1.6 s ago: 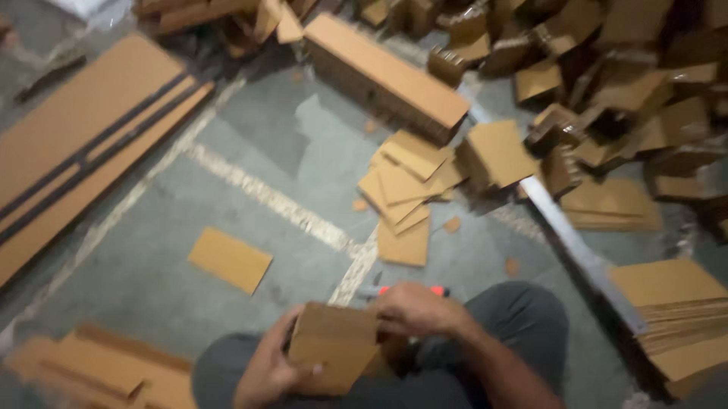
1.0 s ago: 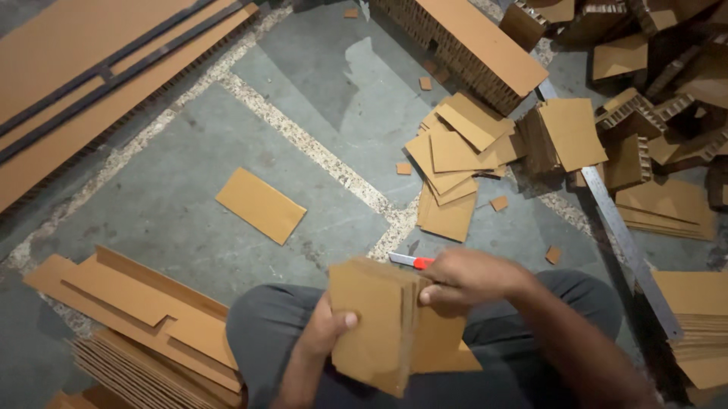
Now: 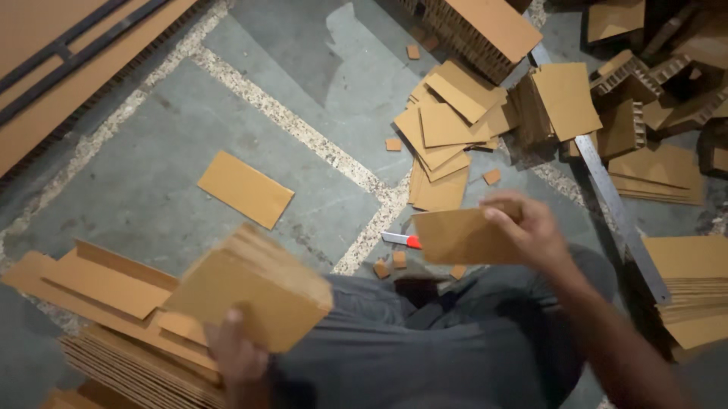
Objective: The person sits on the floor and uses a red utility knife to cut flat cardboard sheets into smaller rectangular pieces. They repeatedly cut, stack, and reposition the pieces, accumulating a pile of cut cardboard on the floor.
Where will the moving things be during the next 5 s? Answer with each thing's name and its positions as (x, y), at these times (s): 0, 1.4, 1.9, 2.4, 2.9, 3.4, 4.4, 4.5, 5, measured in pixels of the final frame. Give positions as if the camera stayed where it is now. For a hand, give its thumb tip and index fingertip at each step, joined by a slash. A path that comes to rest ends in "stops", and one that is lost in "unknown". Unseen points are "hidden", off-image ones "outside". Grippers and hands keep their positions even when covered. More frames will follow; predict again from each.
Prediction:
thick stack of cardboard pieces: (253, 291) (372, 193) (380, 179) (372, 176) stops
bunch of loose cardboard pieces: (446, 127) (446, 127) (446, 127) (446, 127) (445, 127) (441, 137) (443, 130) (443, 128) (436, 149)
left hand: (235, 313)/(224, 283) (366, 209)/(336, 165) (387, 199)/(345, 152) (383, 196)/(362, 170) (381, 193)/(359, 170) (377, 197)/(353, 171) stops
right hand: (489, 213)/(484, 204) (394, 191)/(399, 144) (394, 199)/(395, 153) (447, 105)/(446, 88) (461, 121)/(487, 76) (454, 153)/(447, 119) (462, 101)/(481, 79) (464, 103)/(472, 87) (447, 151)/(459, 125)

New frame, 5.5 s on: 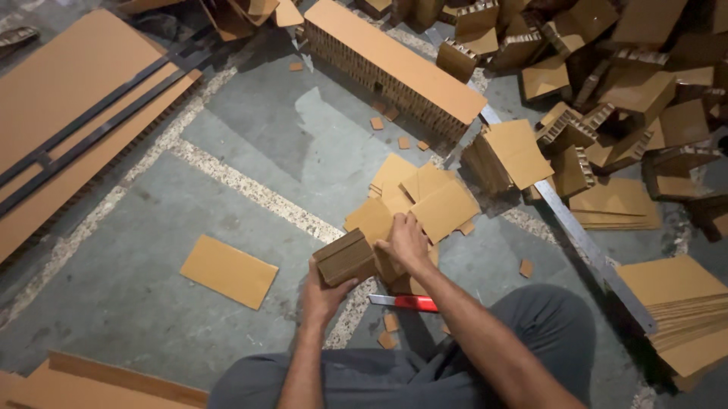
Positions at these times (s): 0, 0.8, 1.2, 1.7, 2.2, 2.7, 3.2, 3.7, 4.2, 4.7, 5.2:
thick stack of cardboard pieces: (345, 259) (339, 258) (341, 259) (343, 263) (342, 261) (324, 252) (323, 249) (319, 250) (310, 255) (365, 276) (371, 279)
bunch of loose cardboard pieces: (400, 233) (437, 230) (454, 199) (414, 204) (406, 213) (401, 225) (397, 238) (387, 279) (398, 265) (366, 232) (368, 251)
left hand: (356, 280)/(329, 255) (351, 280)/(324, 259) (353, 279)/(329, 257) (353, 282)/(329, 259) (351, 283)/(325, 258) (340, 273)/(309, 252) (339, 272)/(309, 253) (338, 272)/(307, 250) (327, 270)/(306, 254) (379, 315)/(317, 261) (379, 320)/(331, 259)
right hand: (378, 243)/(397, 217) (453, 221)/(443, 207) (458, 193)/(459, 195) (420, 202)/(416, 176) (408, 208)/(423, 187) (404, 223)/(404, 209) (401, 239)/(403, 228) (389, 273)/(405, 255) (400, 265)/(404, 236) (398, 249)/(378, 227) (414, 239)/(376, 242)

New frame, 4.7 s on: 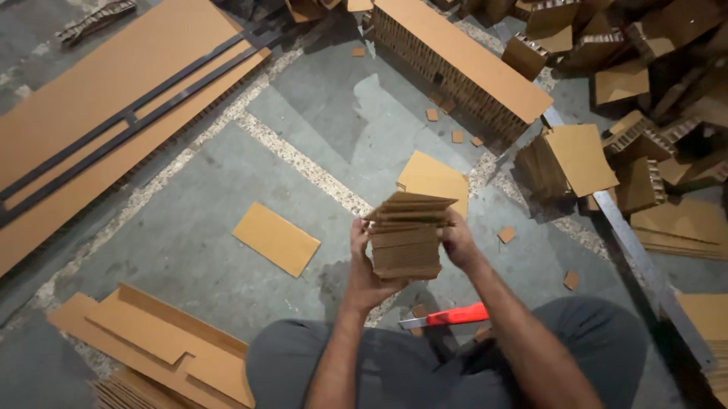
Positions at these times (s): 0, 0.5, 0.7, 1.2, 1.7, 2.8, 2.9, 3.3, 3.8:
thick stack of cardboard pieces: (405, 248) (409, 254) (410, 259) (412, 257) (410, 259) (409, 248) (399, 240) (315, 227) (404, 242)
bunch of loose cardboard pieces: (409, 209) (410, 227) hidden hidden hidden hidden hidden hidden hidden
small bunch of cardboard pieces: (435, 182) (435, 182) (435, 182) (435, 182) (427, 181) (430, 187) (433, 185) (404, 218) (406, 199)
left hand: (415, 283)/(363, 224) (412, 293)/(374, 228) (410, 291)/(382, 233) (410, 283)/(382, 231) (402, 269)/(384, 235) (416, 271)/(395, 235) (411, 266)/(384, 229) (347, 244)/(335, 234) (411, 265)/(382, 222)
right hand: (440, 229)/(422, 206) (457, 222)/(418, 222) (454, 224)/(412, 225) (445, 219)/(412, 218) (431, 205)/(442, 173) (431, 205)/(451, 179) (440, 194)/(455, 174) (412, 210)/(416, 199) (436, 207)/(423, 204)

